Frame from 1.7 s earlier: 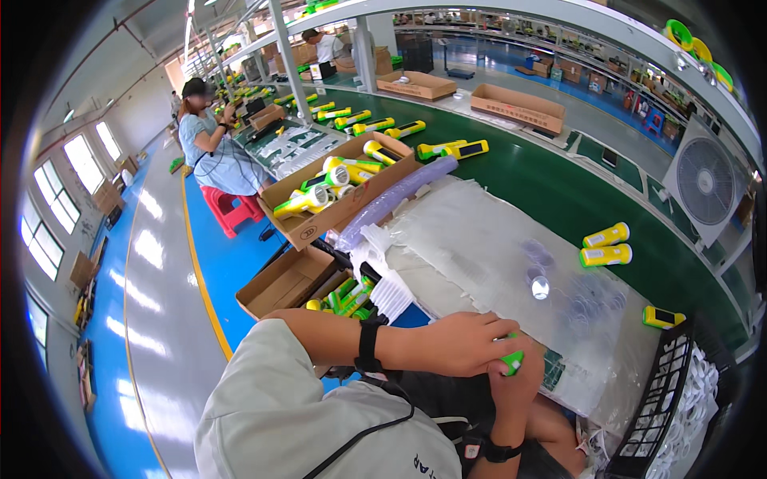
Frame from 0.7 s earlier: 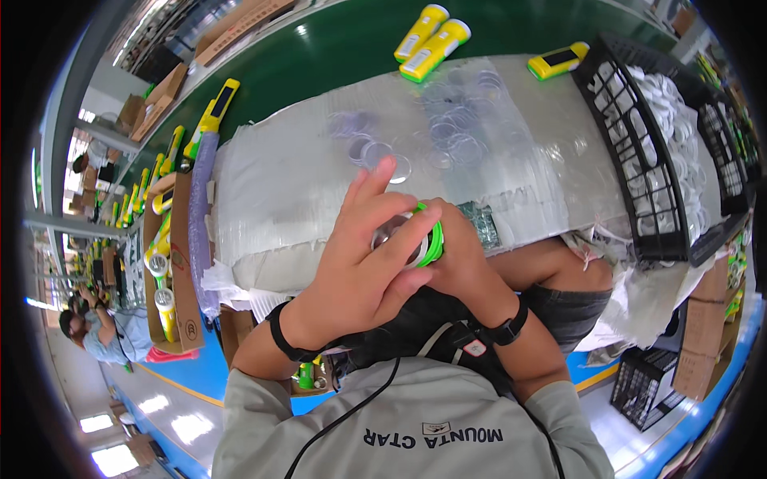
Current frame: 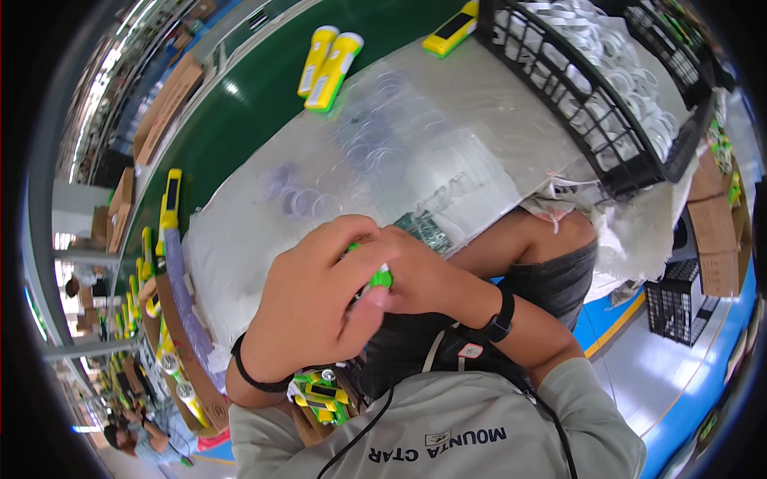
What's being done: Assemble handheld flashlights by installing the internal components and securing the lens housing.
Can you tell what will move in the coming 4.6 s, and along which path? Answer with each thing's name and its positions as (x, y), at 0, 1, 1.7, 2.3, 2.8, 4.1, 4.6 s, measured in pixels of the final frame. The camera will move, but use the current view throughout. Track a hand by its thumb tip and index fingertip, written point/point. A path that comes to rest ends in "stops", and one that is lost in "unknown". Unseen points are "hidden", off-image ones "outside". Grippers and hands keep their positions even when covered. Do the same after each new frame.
yellow and green flashlight: (374, 273) (370, 269) (383, 275) (395, 277) (365, 270) (380, 262) (385, 263)
silver reflector cup: hidden (375, 268) (389, 274) (402, 275) (369, 271) (383, 262) (391, 262)
clear lens disc: hidden (448, 314) (409, 270) (398, 276) (369, 271) (383, 262) (391, 262)
left hand: (381, 287)/(387, 249) (379, 312)/(403, 244) (393, 320)/(403, 230) (409, 321)/(417, 247) (383, 318)/(387, 240) (395, 301)/(398, 226) (400, 307)/(402, 224)
right hand: (366, 296)/(351, 248) (464, 325)/(433, 269) (414, 271)/(400, 155) (386, 284)/(366, 193) (576, 97)/(550, 46) (494, 149)/(481, 118) (496, 175)/(484, 119)

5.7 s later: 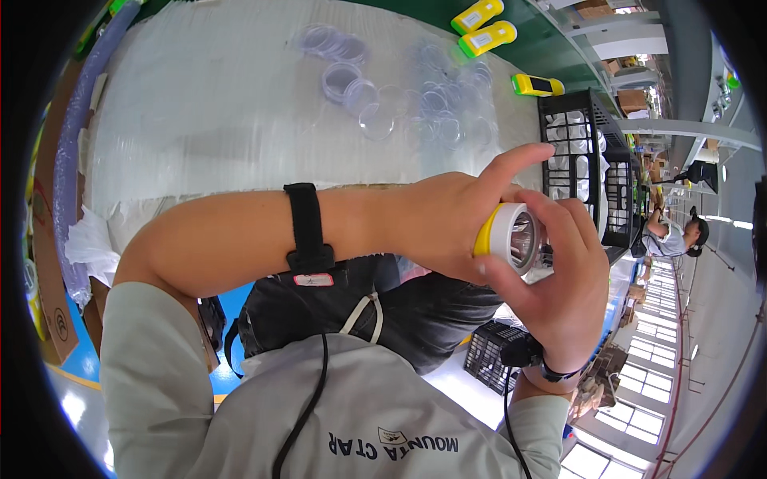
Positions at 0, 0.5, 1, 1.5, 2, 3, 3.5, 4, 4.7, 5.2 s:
yellow and green flashlight: (494, 236) (499, 240) (498, 235) (518, 265) (524, 305) (522, 246) (529, 269) (514, 262) (511, 232) (462, 28)
white lens housing ring: (515, 238) (523, 240) (530, 237) (543, 268) (560, 313) (576, 252) (587, 276) (554, 258) (548, 246) (482, 29)
left hand: (493, 281)/(538, 150) (488, 280)/(537, 146) (485, 271)/(524, 190) (502, 288)/(533, 247) (507, 330)/(532, 303) (487, 275)/(489, 241) (498, 308)/(519, 260) (486, 279)/(491, 241) (461, 247)/(504, 205) (427, 50)/(438, 10)
right hand: (492, 279)/(517, 196) (508, 288)/(530, 203) (505, 273)/(534, 199) (531, 354)/(524, 228) (566, 352)/(575, 269) (590, 255)/(577, 202) (599, 329)/(562, 275) (575, 249)/(561, 193) (578, 283)/(595, 202) (486, 200)/(510, 176)

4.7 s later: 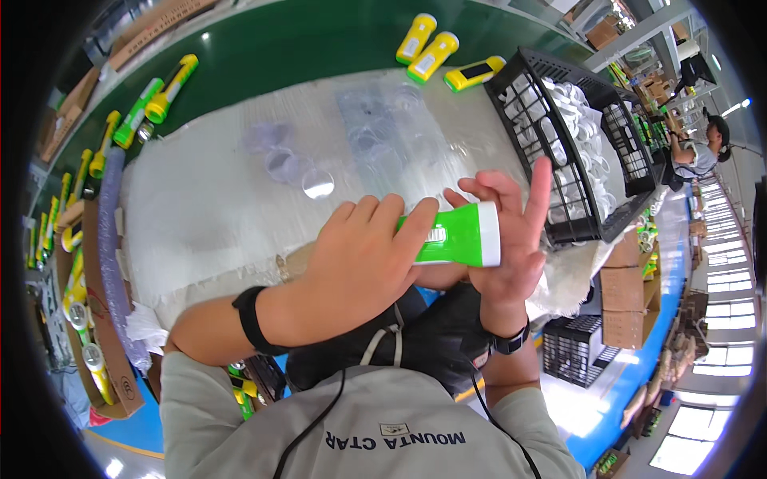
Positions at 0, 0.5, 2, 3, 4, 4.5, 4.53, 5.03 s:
yellow and green flashlight: (437, 236) (347, 70) (321, 33) stops
yellow and green flashlight: (173, 87) (173, 87) (311, 241) (303, 238) (333, 244) (381, 243) stops
silver reflector cup: (145, 133) (145, 133) (284, 285) (346, 281) (362, 243) (381, 246) stops
white lens housing ring: (489, 234) (371, 60) (335, 9) stops
left hand: (409, 265)/(426, 212) (335, 103)/(328, 64) (283, 313)/(270, 221) (309, 262)/(338, 213) (394, 271)/(408, 222) (394, 295)/(402, 219) (392, 297)/(402, 218) (390, 292)/(388, 215)
right hand: (527, 262)/(530, 161) (458, 206)/(471, 173) (312, 280)/(310, 223) (310, 276)/(319, 230) (418, 155)/(428, 136) (420, 274)/(420, 270) (417, 275)/(416, 271) (406, 298)/(379, 257)

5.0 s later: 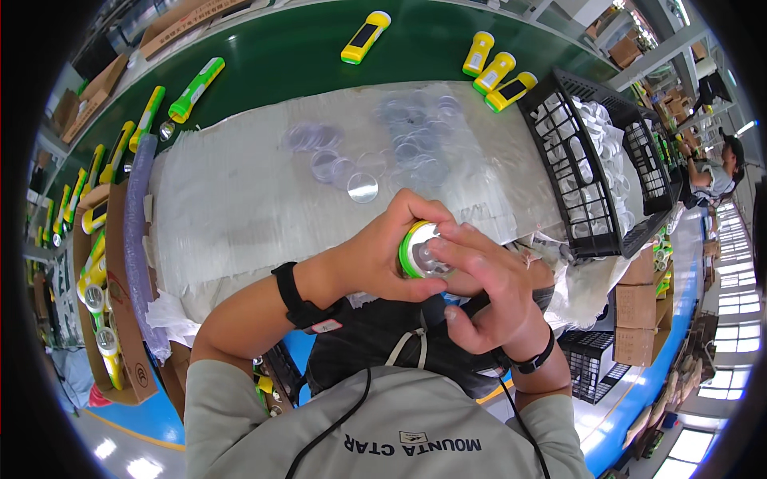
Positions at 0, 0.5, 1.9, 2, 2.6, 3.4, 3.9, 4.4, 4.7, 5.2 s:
yellow and green flashlight: (421, 250) (435, 248) (437, 254) (440, 254) (436, 251) (459, 253) (461, 251) (476, 280) (487, 263) (479, 312)
silver reflector cup: (429, 250) (420, 236) (446, 255) (449, 255) hidden hidden hidden hidden hidden hidden
clear lens disc: (430, 250) (420, 236) (447, 255) (450, 255) (465, 255) (484, 245) (485, 244) hidden hidden hidden
white lens housing ring: hidden hidden (489, 192) (487, 192) (450, 252) (466, 247) (471, 246) (464, 251) (458, 255) hidden
left hand: (437, 291)/(442, 219) (428, 273)/(423, 199) (448, 294)/(452, 224) (448, 293)/(451, 223) (458, 289)/(447, 162) (473, 286)/(453, 144) (471, 287)/(460, 149) (462, 308)/(485, 276) (475, 288)/(491, 252) (470, 330)/(485, 301)
right hand: (454, 296)/(442, 255) (598, 269)/(599, 262) (479, 197)/(491, 175) (478, 201)/(489, 175) (473, 282)/(434, 216) (471, 291)/(458, 206) (471, 284)/(461, 207) (436, 327)/(416, 285) (475, 261)/(449, 189) (470, 300)/(436, 282)

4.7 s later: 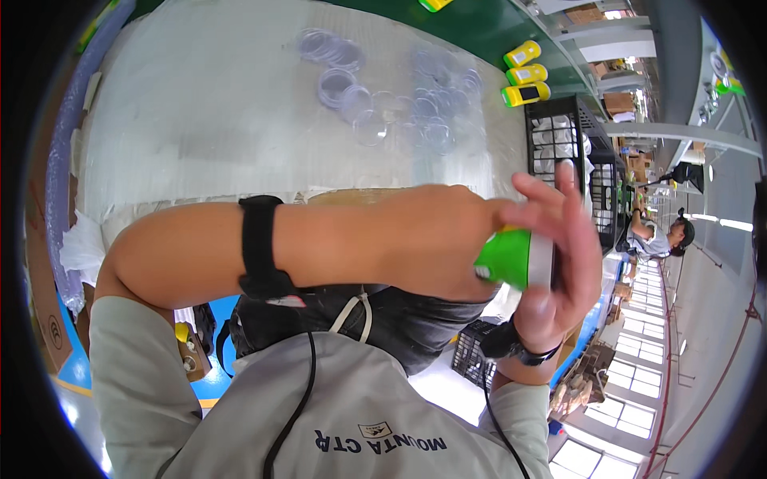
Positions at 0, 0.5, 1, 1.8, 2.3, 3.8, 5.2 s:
yellow and green flashlight: (503, 257) (491, 305) (497, 264) (490, 265) (490, 263) (500, 263) (467, 314)
left hand: (488, 280)/(507, 247) (484, 324)/(496, 296) (487, 298)/(508, 263) (477, 288)/(493, 266) (477, 287)/(491, 256) (455, 285)/(489, 239) (427, 342)/(445, 310)
right hand: (552, 270)/(557, 192) (520, 302)/(511, 281) (503, 312)/(496, 229) (468, 294)/(495, 210) (493, 350)/(499, 245) (582, 344)/(646, 247) (530, 341)/(515, 324)

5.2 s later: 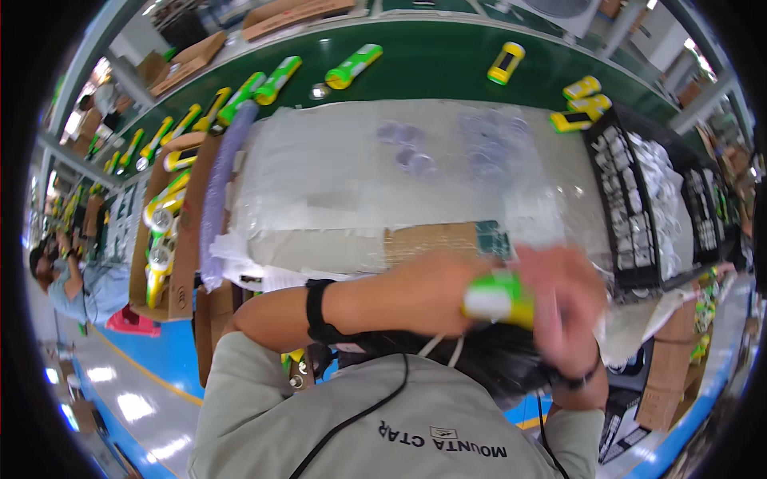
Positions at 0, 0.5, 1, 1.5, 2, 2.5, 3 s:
yellow and green flashlight: (494, 299) (460, 374) (490, 315) (512, 285) (499, 239) (481, 69) (485, 69)
white lens housing ring: hidden hidden hidden (563, 260) (541, 234) (502, 61) (507, 56)
left hand: (475, 339)/(493, 311) (459, 403)/(508, 380) (481, 341)/(502, 317) (496, 318)/(514, 272) (484, 262)/(484, 212) (483, 66)/(469, 48) (352, 71)/(338, 74)
right hand: (534, 308)/(515, 290) (543, 341)/(520, 315) (541, 306)/(508, 266) (547, 267)/(531, 225) (564, 211)/(565, 184) (557, 227)/(556, 222) (557, 225)/(558, 209)

